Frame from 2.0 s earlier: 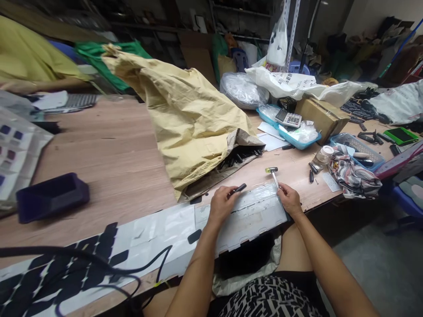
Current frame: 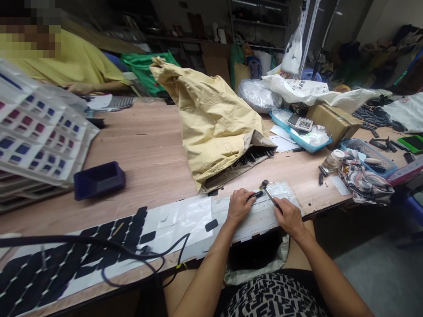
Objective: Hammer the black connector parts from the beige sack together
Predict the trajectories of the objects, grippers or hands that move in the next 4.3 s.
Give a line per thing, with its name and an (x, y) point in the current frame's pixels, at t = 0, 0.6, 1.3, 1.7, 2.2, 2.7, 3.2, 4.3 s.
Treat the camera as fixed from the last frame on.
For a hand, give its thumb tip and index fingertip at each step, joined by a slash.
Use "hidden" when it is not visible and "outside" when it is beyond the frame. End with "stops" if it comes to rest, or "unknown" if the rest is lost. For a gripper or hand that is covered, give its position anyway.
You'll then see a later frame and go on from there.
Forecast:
small mallet with yellow and black head: (272, 199) (278, 191) (280, 193) (278, 189) (278, 190) (280, 192) (272, 201) (281, 185)
black connector part: (256, 195) (268, 185) (311, 181) stops
black connector part: hidden hidden hidden hidden (253, 162) (260, 195) (256, 193) (261, 196)
left hand: (254, 197)/(256, 194) (266, 186)/(269, 186) (295, 166)/(294, 165) (255, 157)/(252, 155) (254, 167)/(252, 163) (259, 197)/(261, 193) (258, 197)/(258, 187) (260, 200)/(263, 197)
right hand: (277, 207)/(272, 198) (281, 198)/(278, 192) (282, 198)/(278, 196) (281, 198)/(278, 194) (281, 198)/(278, 195) (281, 199)/(279, 195) (277, 211)/(272, 203) (283, 192)/(280, 189)

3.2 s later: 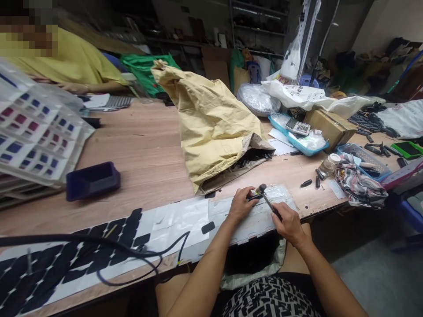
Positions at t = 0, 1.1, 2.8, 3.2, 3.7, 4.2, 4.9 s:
small mallet with yellow and black head: (270, 203) (279, 188) (278, 188) (278, 188) (278, 190) (273, 201) (275, 193)
left hand: (256, 199)/(256, 189) (258, 202)/(260, 199) (227, 171)/(220, 168) (253, 199)/(252, 195) (257, 198)/(257, 195) stops
right hand: (274, 213)/(270, 206) (281, 194)/(277, 192) (280, 195)/(277, 192) (280, 195)/(277, 193) (280, 196)/(277, 193) (277, 210)/(273, 204) (278, 202)/(274, 197)

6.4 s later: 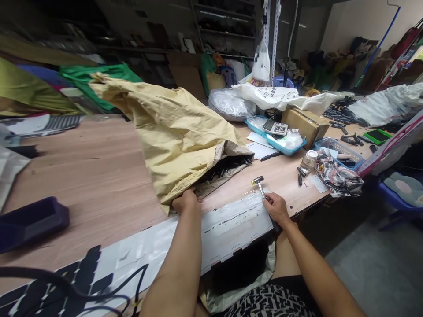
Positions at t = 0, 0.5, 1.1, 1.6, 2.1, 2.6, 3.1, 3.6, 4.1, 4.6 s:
small mallet with yellow and black head: (262, 193) (262, 192) (255, 207) (248, 213) (265, 190) (264, 189) (265, 190) (264, 189) (265, 190) (255, 211)
black connector part: hidden (241, 207) (240, 206) (235, 206) (242, 206) (253, 256) hidden hidden hidden hidden
black connector part: hidden hidden hidden hidden hidden hidden hidden (223, 182) (241, 205) (236, 207)
right hand: (265, 200)/(261, 197) (264, 199)/(261, 197) (260, 217)/(254, 211) (256, 223)/(250, 216) (266, 196)/(263, 193) (266, 195)/(263, 193) (266, 196)/(263, 194) (267, 196)/(263, 195) (266, 198)/(263, 196) (261, 218)/(256, 213)

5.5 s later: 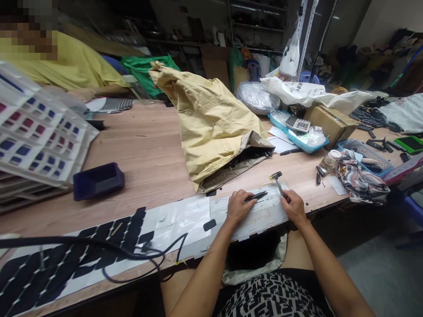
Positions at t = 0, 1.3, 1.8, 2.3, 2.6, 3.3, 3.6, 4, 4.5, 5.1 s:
small mallet with yellow and black head: (281, 189) (281, 188) (282, 189) (282, 188) (282, 188) (277, 194) (266, 203) (266, 201) (267, 194) (279, 185)
black connector part: hidden hidden hidden hidden (243, 181) (254, 195) (250, 196) (251, 195) (253, 194) (264, 232)
left hand: (255, 199)/(255, 196) (226, 161)/(228, 164) unknown
right hand: (282, 197)/(279, 194) (283, 195)/(280, 192) (284, 195)/(280, 193) (284, 196)/(280, 193) (284, 195)/(280, 194) (280, 201)/(276, 199) (271, 210)/(266, 204) (270, 208)/(266, 203) (271, 202)/(268, 200) (280, 190)/(277, 190)

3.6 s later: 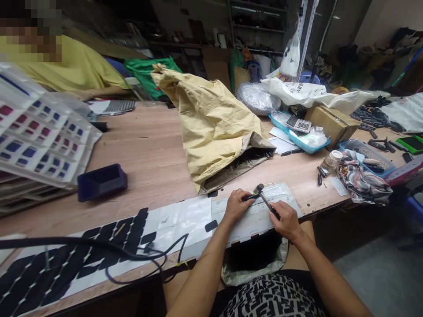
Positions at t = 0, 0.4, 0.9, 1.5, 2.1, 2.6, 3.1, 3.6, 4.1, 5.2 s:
small mallet with yellow and black head: (267, 203) (267, 201) (268, 195) (280, 185) (279, 185) (279, 185) (279, 185) (276, 195) (269, 202) (275, 187)
black connector part: (251, 196) (252, 195) (254, 194) (265, 232) hidden hidden hidden hidden hidden hidden
black connector part: hidden hidden hidden hidden hidden hidden (253, 194) (254, 196) (251, 196) (257, 233)
left hand: (253, 199)/(253, 196) (253, 199)/(252, 195) (253, 198)/(252, 195) (261, 235)/(261, 229) (244, 173)/(242, 171) unknown
right hand: (272, 211)/(267, 205) (271, 209)/(267, 204) (272, 203)/(269, 200) (281, 191)/(278, 191) (281, 191)/(278, 192) (281, 192)/(277, 192) (281, 192)/(278, 193) (278, 203)/(275, 200) (273, 210)/(268, 207) (276, 193)/(273, 192)

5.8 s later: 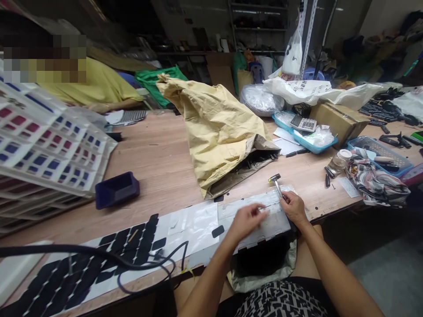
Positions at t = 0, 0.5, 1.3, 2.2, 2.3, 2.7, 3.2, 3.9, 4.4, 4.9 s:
small mallet with yellow and black head: (280, 191) (281, 191) (279, 196) (270, 209) (273, 202) (281, 188) (281, 189) (281, 189) (280, 189) (282, 192)
black connector part: hidden hidden hidden hidden hidden hidden hidden hidden (250, 192) (257, 203)
left hand: (268, 211)/(267, 209) (250, 162)/(248, 164) (260, 204)/(259, 200) (260, 203)/(259, 200) (260, 203)/(259, 200) (261, 206)/(260, 203) (272, 257)/(272, 246) (244, 168)/(242, 165) (249, 195)/(248, 192) (258, 205)/(257, 202)
right hand: (282, 198)/(279, 196) (283, 198)/(279, 197) (282, 205)/(279, 202) (276, 217)/(271, 212) (278, 211)/(273, 207) (284, 195)/(280, 195) (284, 195)/(280, 196) (284, 196)/(280, 196) (283, 196)/(279, 196) (284, 200)/(280, 199)

